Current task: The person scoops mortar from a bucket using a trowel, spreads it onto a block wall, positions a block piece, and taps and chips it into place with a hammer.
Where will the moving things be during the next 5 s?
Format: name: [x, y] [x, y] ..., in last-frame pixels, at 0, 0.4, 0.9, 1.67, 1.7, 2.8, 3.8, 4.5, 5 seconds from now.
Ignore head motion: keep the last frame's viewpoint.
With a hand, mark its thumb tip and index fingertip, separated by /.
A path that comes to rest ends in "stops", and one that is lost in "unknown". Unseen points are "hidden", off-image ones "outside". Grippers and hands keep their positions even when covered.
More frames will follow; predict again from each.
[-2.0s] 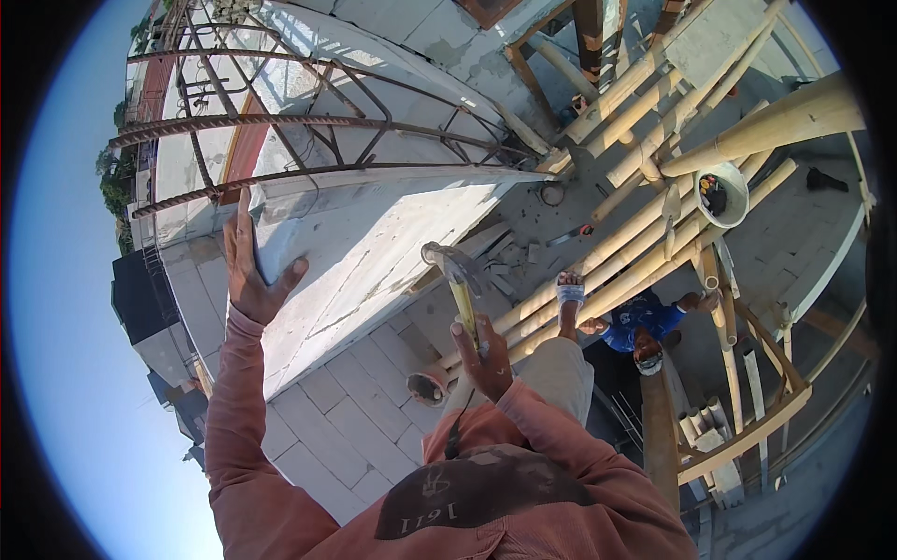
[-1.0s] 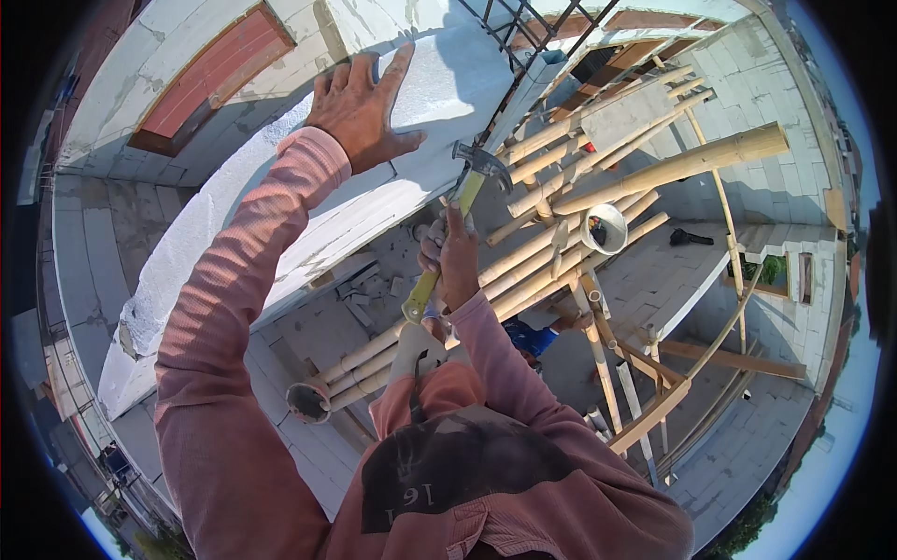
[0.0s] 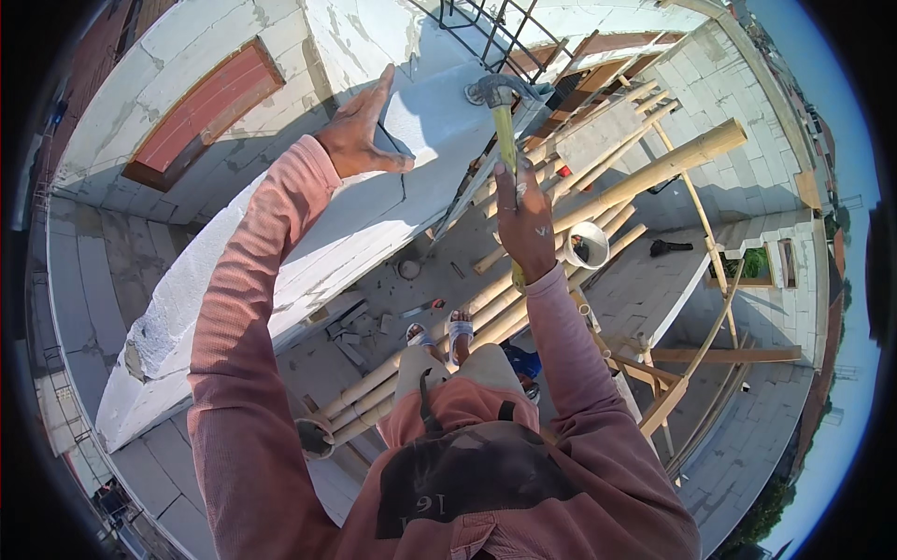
claw hammer with yellow handle: [506, 140] [601, 84] [523, 179] [551, 336] [549, 337] [578, 331] [562, 316] [504, 267] [450, 208]
left hand: [413, 167]/[392, 71] [425, 156]/[388, 85] [418, 161]/[374, 87] [455, 143]/[424, 62] [454, 142]/[425, 60] [429, 151]/[419, 66] [433, 147]/[425, 61] [431, 142]/[411, 61] [426, 133]/[410, 43]
right hand: [499, 174]/[507, 160] [576, 121]/[568, 108] [521, 217]/[516, 211] [543, 360]/[546, 354] [542, 362]/[545, 355] [572, 354]/[576, 346] [563, 339]/[566, 327] [490, 283]/[482, 280] [456, 188]/[437, 177]

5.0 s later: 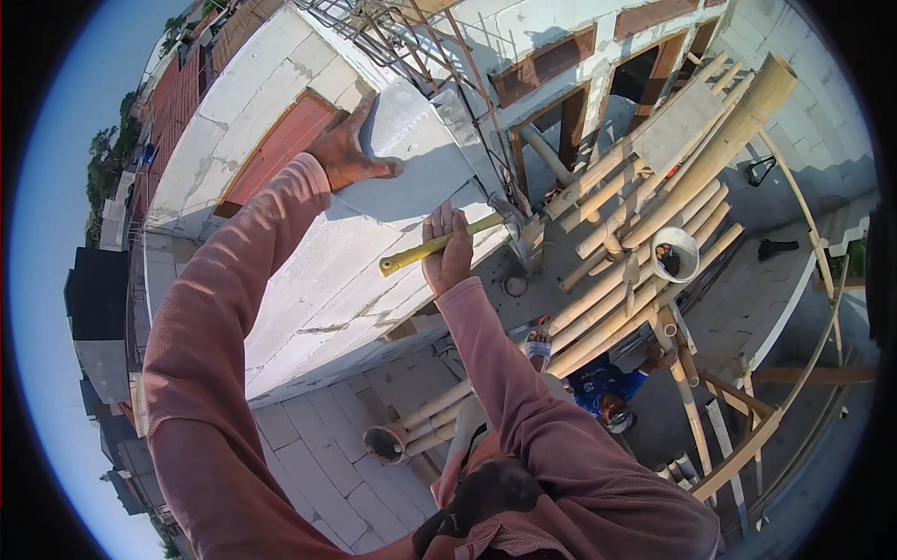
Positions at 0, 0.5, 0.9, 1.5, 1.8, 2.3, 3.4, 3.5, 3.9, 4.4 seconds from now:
claw hammer with yellow handle: [467, 231] [488, 259] [558, 349] [500, 365] [429, 358] [427, 345] [434, 365] [458, 358] [473, 350] [429, 381]
white cut block piece: [402, 154] [322, 110] [203, 231] [360, 388] [366, 395] [374, 387] [395, 407] stops
left hand: [392, 167]/[366, 85] [275, 97]/[258, 18] [149, 292]/[107, 182] [372, 418]/[318, 385] [382, 425]/[333, 391] [388, 417]/[346, 384] [404, 438]/[377, 413] [406, 437]/[377, 412] [400, 432]/[377, 410] [404, 440]/[375, 414]
right hand: [465, 210]/[454, 200] [468, 259]/[462, 261] [545, 366]/[545, 365] [503, 384]/[503, 392] [432, 376]/[432, 390] [423, 364]/[413, 377] [438, 376]/[436, 395] [457, 373]/[449, 391] [470, 372]/[462, 391] [446, 373]/[447, 387]

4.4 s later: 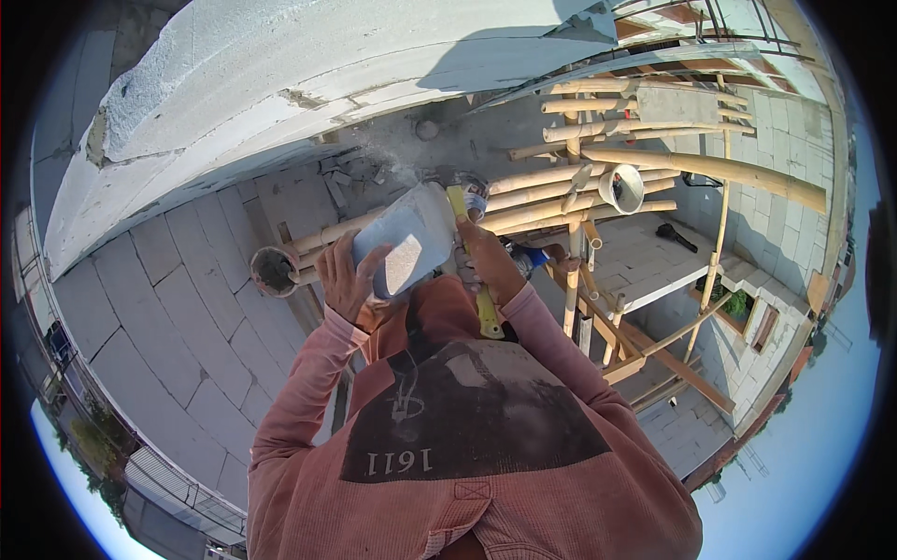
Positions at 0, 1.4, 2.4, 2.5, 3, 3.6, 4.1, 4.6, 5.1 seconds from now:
claw hammer with yellow handle: [460, 213] [499, 188] [562, 200] [514, 218] [473, 217] [494, 221] [649, 226] [637, 264] [633, 254]
white cut block piece: [406, 241] [385, 254] [399, 243] [401, 235] [400, 236] [430, 232] [545, 211] [731, 45] outside
left hand: [395, 285]/[382, 247] [388, 302]/[350, 267] [391, 289]/[373, 255] [394, 285]/[377, 248] [396, 281]/[375, 243] [418, 277]/[411, 234] [503, 257]/[529, 193] unknown
right hand: [495, 209]/[481, 226] [500, 195]/[489, 217] [560, 220]/[535, 243] [514, 246]/[499, 268] [481, 247]/[473, 268] [506, 240]/[494, 263] [636, 243]/[615, 253] [632, 275]/[616, 287] [632, 269]/[613, 282]

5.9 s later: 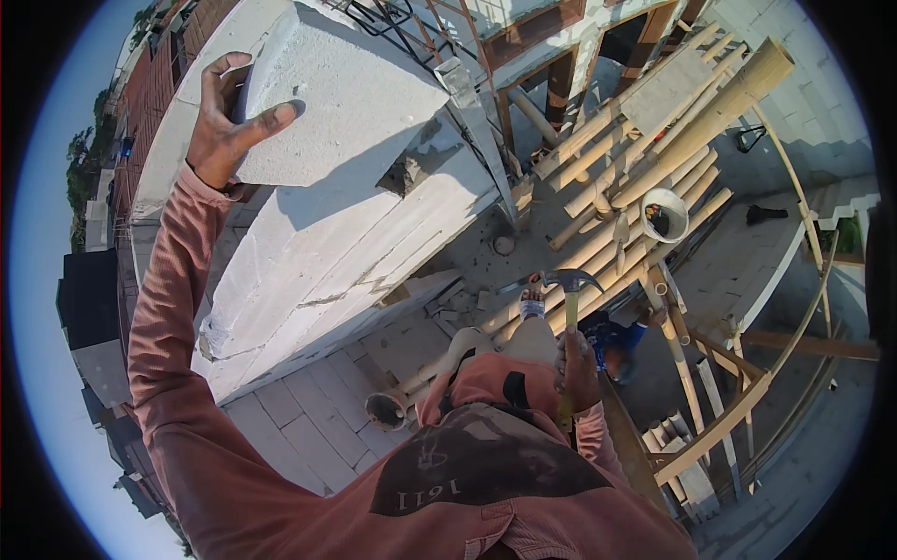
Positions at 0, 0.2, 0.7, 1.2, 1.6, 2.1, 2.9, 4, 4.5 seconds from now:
claw hammer with yellow handle: [572, 315] [558, 316] [558, 312] [562, 302] [516, 274] [502, 237] [519, 240] [449, 128] [463, 100]
white cut block piece: [336, 101] [333, 97] [351, 96] [367, 97] [371, 109] [381, 107] [410, 131] [401, 128] [403, 131]
left hand: [289, 116]/[246, 52] [287, 123]/[263, 42] [324, 118]/[289, 32] [344, 100]/[323, 26] [361, 121]/[333, 36] [350, 124]/[333, 42] [395, 145]/[379, 73] [386, 162]/[343, 114] [387, 159]/[341, 110]
right hand: [575, 329]/[564, 351] [559, 333]/[554, 352] [561, 329]/[552, 348] [564, 321]/[555, 341] [519, 293]/[515, 314] [502, 256]/[492, 274] [518, 260]/[513, 281] [449, 166]/[469, 159] [463, 139]/[474, 148]

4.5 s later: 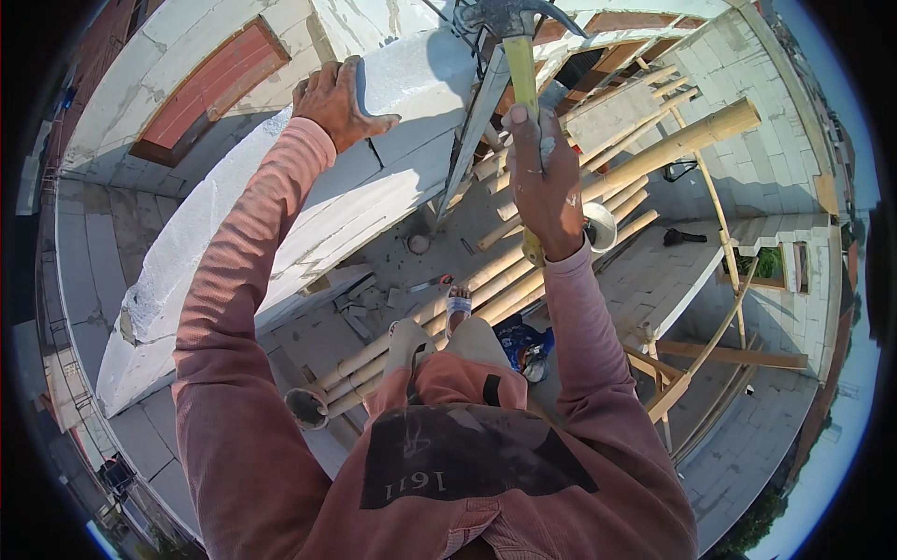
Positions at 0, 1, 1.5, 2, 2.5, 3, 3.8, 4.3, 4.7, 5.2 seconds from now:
claw hammer with yellow handle: [523, 81] [447, 97] [437, 98] [545, 46] [457, 79] [460, 75] [485, 91] [493, 97] [451, 97] [540, 207]
white cut block piece: [409, 98] [400, 105] [400, 109] [419, 103] [414, 104] [413, 109] [412, 107] [405, 103] [400, 113] [383, 107]
left hand: [385, 121]/[349, 60] [381, 126]/[339, 64] [391, 124]/[356, 45] [388, 122]/[392, 50] [390, 121]/[395, 46] [392, 125]/[392, 53] [381, 124]/[383, 48] [379, 136]/[331, 69] [377, 132]/[335, 68] unknown
right hand: [520, 115]/[510, 127] [450, 130]/[465, 118] [429, 146]/[453, 132] [530, 72]/[542, 69] [471, 115]/[489, 111] [472, 102]/[488, 104] [493, 135]/[503, 125] [502, 147]/[504, 128] [469, 143]/[472, 119] [549, 227]/[538, 245]

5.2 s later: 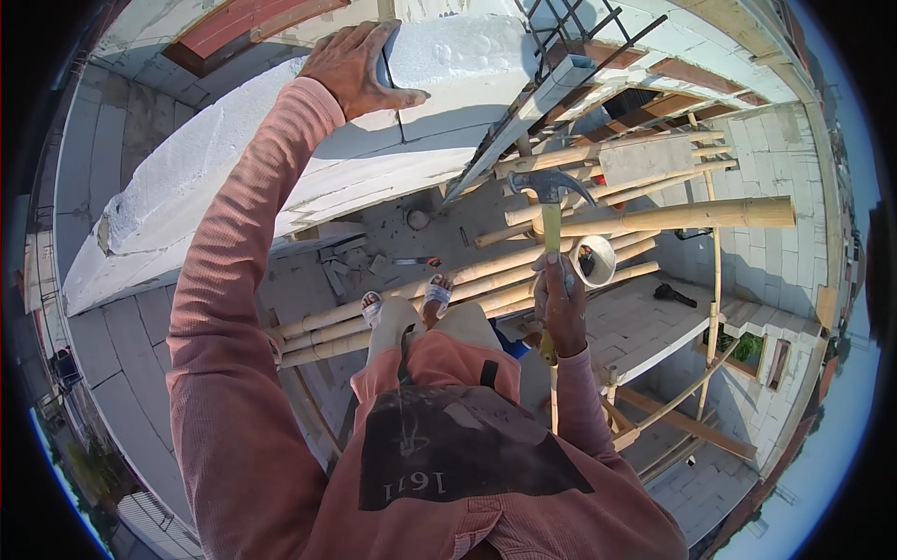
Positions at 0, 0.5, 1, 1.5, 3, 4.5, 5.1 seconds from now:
claw hammer with yellow handle: [552, 232] [458, 294] [371, 363] [349, 364] [313, 353] [284, 340] [277, 358]
mortar trowel with wooden handle: [268, 356] [268, 356] [268, 356] [274, 354] [423, 112] [266, 186] [344, 118]
right hand: [554, 256]/[537, 270] [450, 303]/[453, 301] [309, 351]/[311, 343] [283, 361]/[284, 347] [473, 232]/[494, 199] [316, 276]/[347, 215] [354, 217]/[373, 177]

